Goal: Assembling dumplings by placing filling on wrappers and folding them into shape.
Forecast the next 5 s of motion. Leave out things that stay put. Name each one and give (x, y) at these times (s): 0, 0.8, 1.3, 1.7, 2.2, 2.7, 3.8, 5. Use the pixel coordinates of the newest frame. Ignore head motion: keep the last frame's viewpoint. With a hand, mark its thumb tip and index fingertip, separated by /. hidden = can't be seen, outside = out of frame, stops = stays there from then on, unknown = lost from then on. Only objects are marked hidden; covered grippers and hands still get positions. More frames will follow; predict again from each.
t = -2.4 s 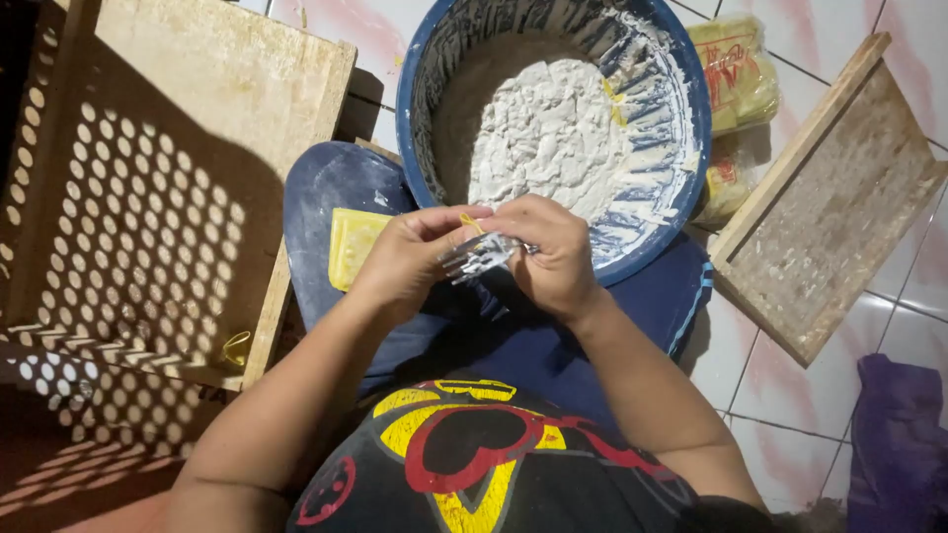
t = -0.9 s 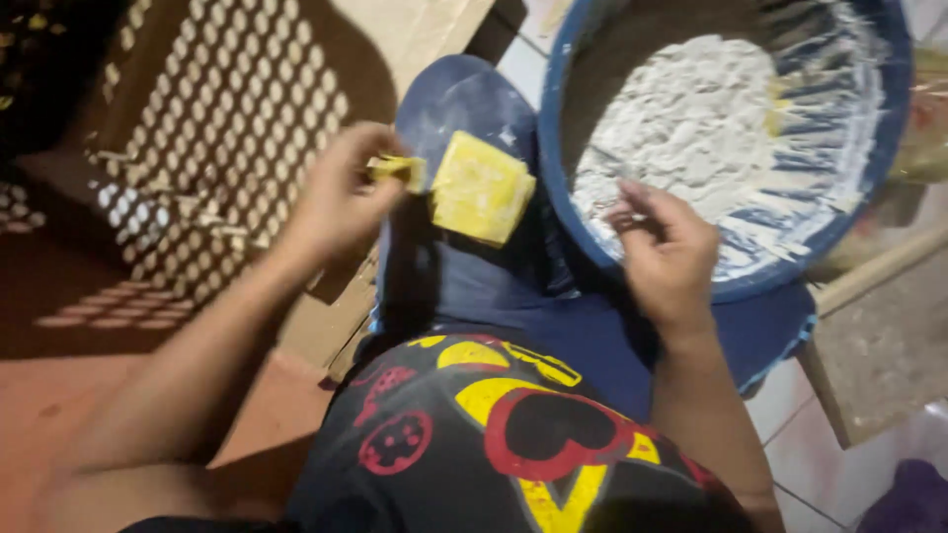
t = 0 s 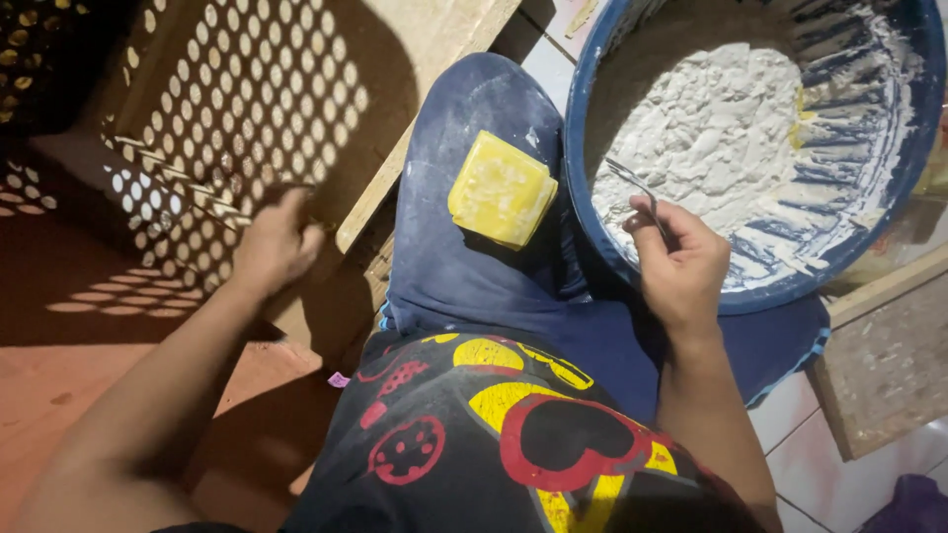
metal fork: (640, 190) (652, 226) (647, 245) (652, 230) (637, 223) (639, 213) (681, 243) (688, 210)
yellow dumpling: (290, 204) (296, 240) stops
yellow dumpling wrapper: hidden hidden (552, 190) (540, 142) (581, 154) (615, 181) (661, 214) (689, 228)
left hand: (313, 232)/(304, 201) (538, 245)/(537, 236) (525, 217)/(520, 217) (495, 122)/(491, 121) (539, 139)/(545, 151) (562, 145)/(590, 158) (631, 205)/(639, 189) (644, 239)/(680, 201)
right hand: (635, 222)/(630, 205) (667, 231)/(664, 235) (659, 251)/(643, 251) (665, 242)/(655, 235) (655, 249)/(649, 234) (647, 248)/(655, 229) (668, 222)/(662, 225) (646, 224)/(668, 212)

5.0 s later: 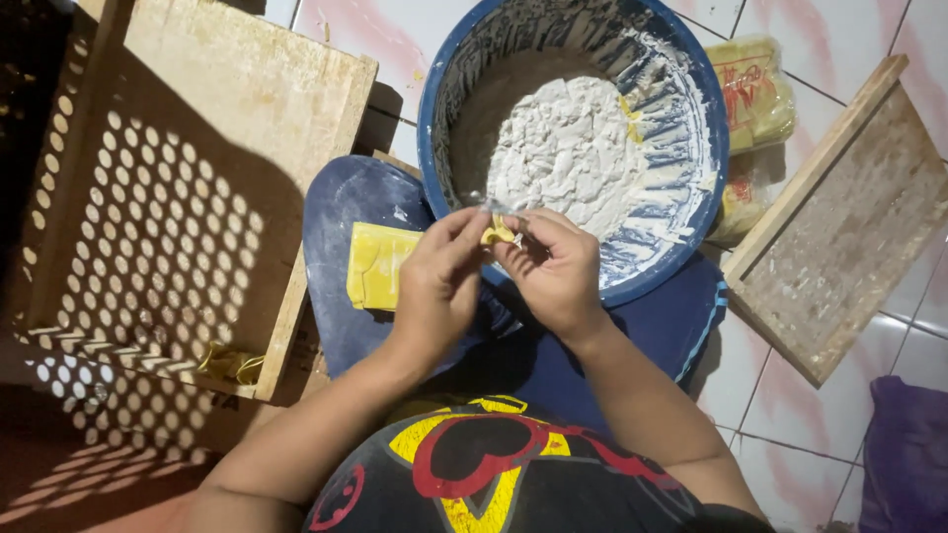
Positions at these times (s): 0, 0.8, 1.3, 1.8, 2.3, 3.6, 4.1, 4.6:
metal fork: (511, 218) (491, 206) (492, 205) (539, 236) (534, 242) (482, 227) (504, 226) (481, 238)
yellow dumpling wrapper: (498, 232) (159, 291) (198, 341) (199, 352) stops
yellow dumpling wrapper: hidden hidden hidden (389, 252) (393, 249) (450, 220) (436, 212) (452, 251)
left hand: (486, 252)/(495, 213) (169, 290)/(155, 291) (208, 340)/(198, 379) (393, 281)/(396, 278) (413, 288)/(415, 288) (408, 209)/(433, 210) (391, 194)/(412, 188) (436, 196)/(472, 207)
right hand: (486, 239)/(496, 224) (494, 238)/(487, 224) (500, 231)/(495, 224) (564, 233)/(551, 234) (555, 251)/(544, 251) (502, 254)/(496, 233) (512, 249)/(516, 222) (464, 236)/(465, 229)

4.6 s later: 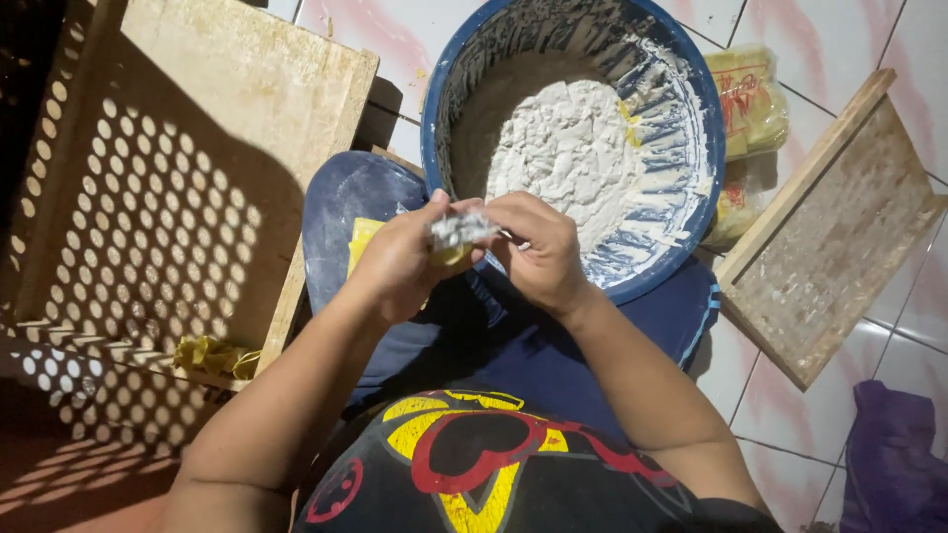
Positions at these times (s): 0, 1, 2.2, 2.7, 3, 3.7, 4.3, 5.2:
metal fork: (481, 230) (479, 249) (461, 223) (490, 205) (505, 198) (534, 238) (525, 250) (518, 218)
yellow dumpling wrapper: (453, 241) (466, 230) (442, 237) (171, 326) (180, 320) (171, 337) stops
yellow dumpling wrapper: hidden hidden hidden (398, 241) (398, 241) (397, 242) (379, 214) (450, 205)
left hand: (438, 188)/(473, 200) (473, 239)/(471, 215) (444, 245)/(440, 226) (169, 317)/(165, 327) (169, 329)/(166, 324) (419, 271)/(418, 269) (331, 201)/(350, 199) (401, 179)/(436, 183)
right hand: (465, 227)/(466, 220) (499, 236)/(469, 228) (483, 238)/(472, 222) (495, 233)/(488, 235) (511, 226)/(504, 226) (556, 244)/(545, 248) (547, 259)/(538, 258) (524, 239)/(522, 222)

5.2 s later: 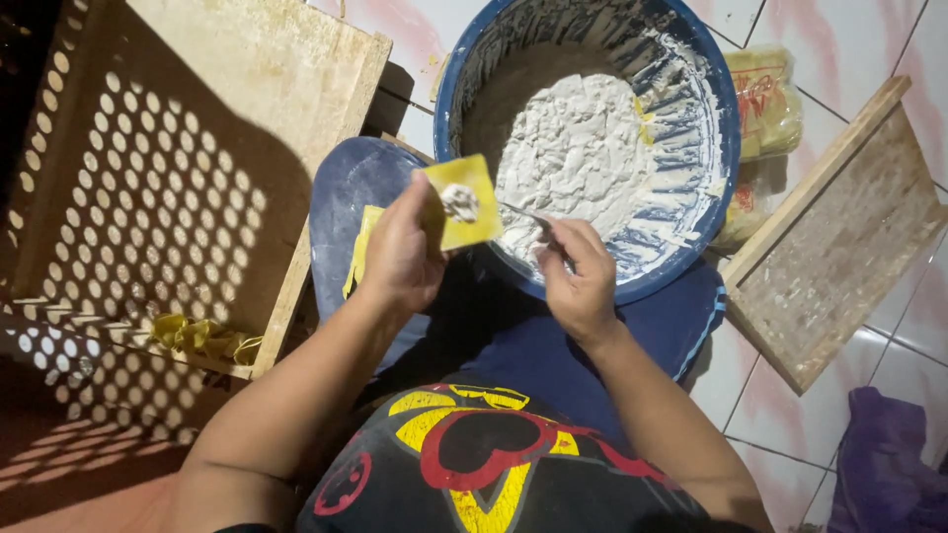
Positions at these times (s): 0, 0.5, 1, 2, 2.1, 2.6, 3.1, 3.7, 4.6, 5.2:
metal fork: (530, 219) (499, 236) (508, 241) (525, 212) (512, 219) (531, 192) (531, 195) (550, 230) (516, 230) (492, 218)
yellow dumpling wrapper: (461, 203) (473, 251) (486, 233) (513, 228) (512, 232) (243, 222) (152, 304) (140, 323) stops
yellow dumpling wrapper: hidden hidden hidden hidden hidden (402, 242) (402, 242) (402, 242) (365, 207) (462, 202)
left hand: (413, 175)/(448, 180) (470, 188)/(496, 210) (494, 239)/(494, 218) (497, 250)/(511, 209) (502, 250)/(512, 213) (253, 238)/(241, 213) (146, 303)/(139, 321) (369, 259)/(371, 260) (324, 199)/(339, 203) (417, 180)/(442, 184)
right hand: (536, 241)/(534, 224) (491, 232)/(494, 221) (501, 235)/(496, 234) (507, 225)/(513, 219) (501, 227)/(506, 221) (521, 221)/(515, 214) (528, 224)/(519, 233) (566, 229)/(557, 220) (532, 247)/(527, 242) (509, 241)/(506, 223)

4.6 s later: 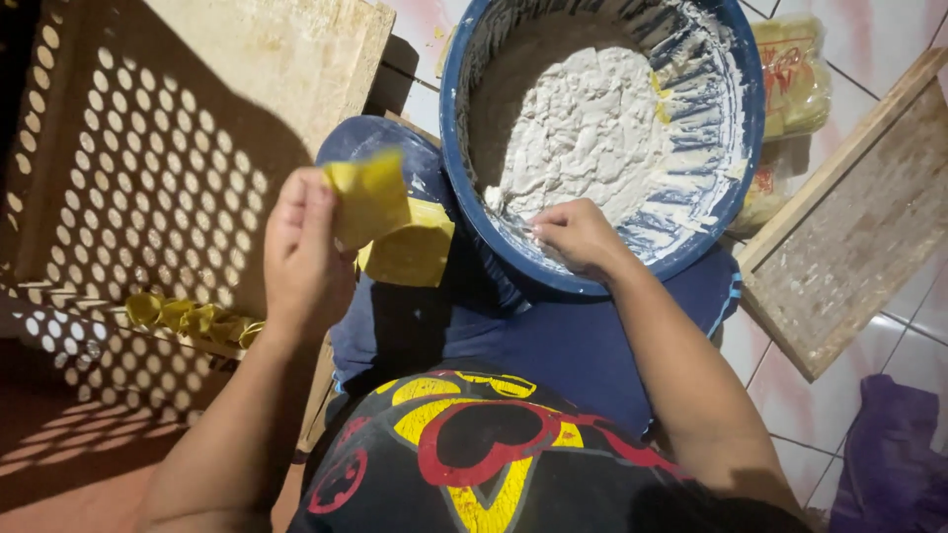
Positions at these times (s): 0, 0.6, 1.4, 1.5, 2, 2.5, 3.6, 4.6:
metal fork: (523, 221) (499, 210) (521, 214) (544, 203) (496, 236) (564, 193) (539, 198) (551, 207)
yellow dumpling wrapper: (367, 198) (467, 192) (473, 222) (486, 207) (483, 219) (504, 226) (180, 231) (116, 305)
left hand: (324, 191)/(340, 196) (421, 170)/(447, 173) (449, 172)/(499, 179) (444, 189)/(486, 181) (493, 229)/(492, 195) (495, 228)/(494, 203) (203, 241)/(188, 221) (221, 239)/(209, 227)
right hand: (539, 238)/(533, 233) (516, 234)/(514, 217) (504, 212)/(510, 209) (507, 202)/(515, 205) (497, 219)/(488, 215) (535, 210)/(527, 215) (530, 227)/(528, 218) (575, 224)/(565, 209)

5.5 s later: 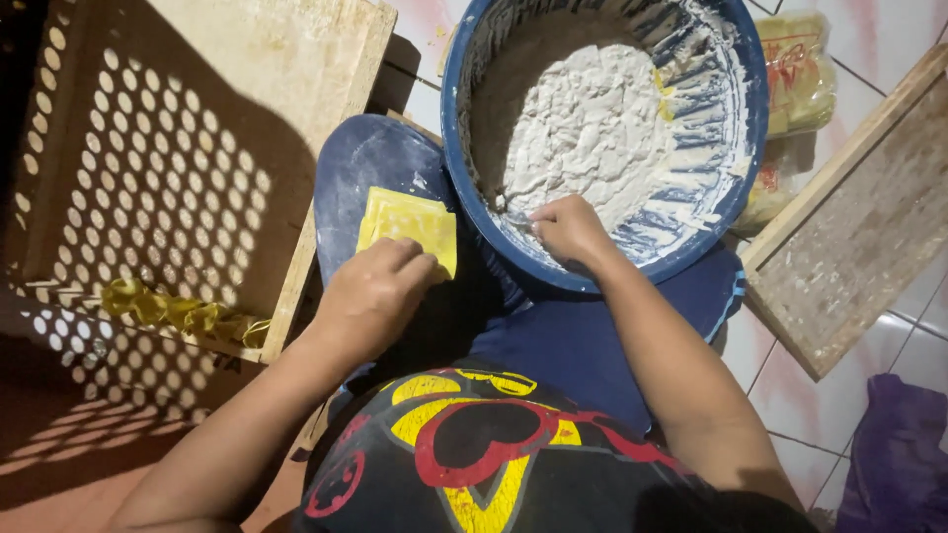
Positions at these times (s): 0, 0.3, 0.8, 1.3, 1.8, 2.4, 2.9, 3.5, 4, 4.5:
metal fork: (524, 219) (528, 218) (512, 214) (492, 208) (507, 218) (528, 205) (529, 198) (525, 208) (485, 209) (519, 199)
yellow dumpling wrapper: (409, 231) (380, 207) (384, 181) (465, 192) (479, 192) (485, 210) (495, 222) (510, 215) (452, 222) (64, 276)
left hand: (425, 270)/(432, 267) (354, 208)/(363, 204) (363, 171)/(362, 159) (419, 173)/(447, 173) (436, 159)/(465, 171) (477, 212)/(489, 193) (492, 221)/(488, 197) (492, 238)/(510, 204) (429, 237)/(429, 209) (38, 285)/(24, 270)
right hand: (538, 232)/(529, 227) (546, 230)/(536, 223) (526, 232)/(519, 225) (507, 232)/(503, 211) (505, 212)/(511, 195) (507, 205)/(509, 208) (519, 216)/(515, 202) (506, 222)/(510, 214) (513, 229)/(492, 212) (525, 226)/(513, 208)

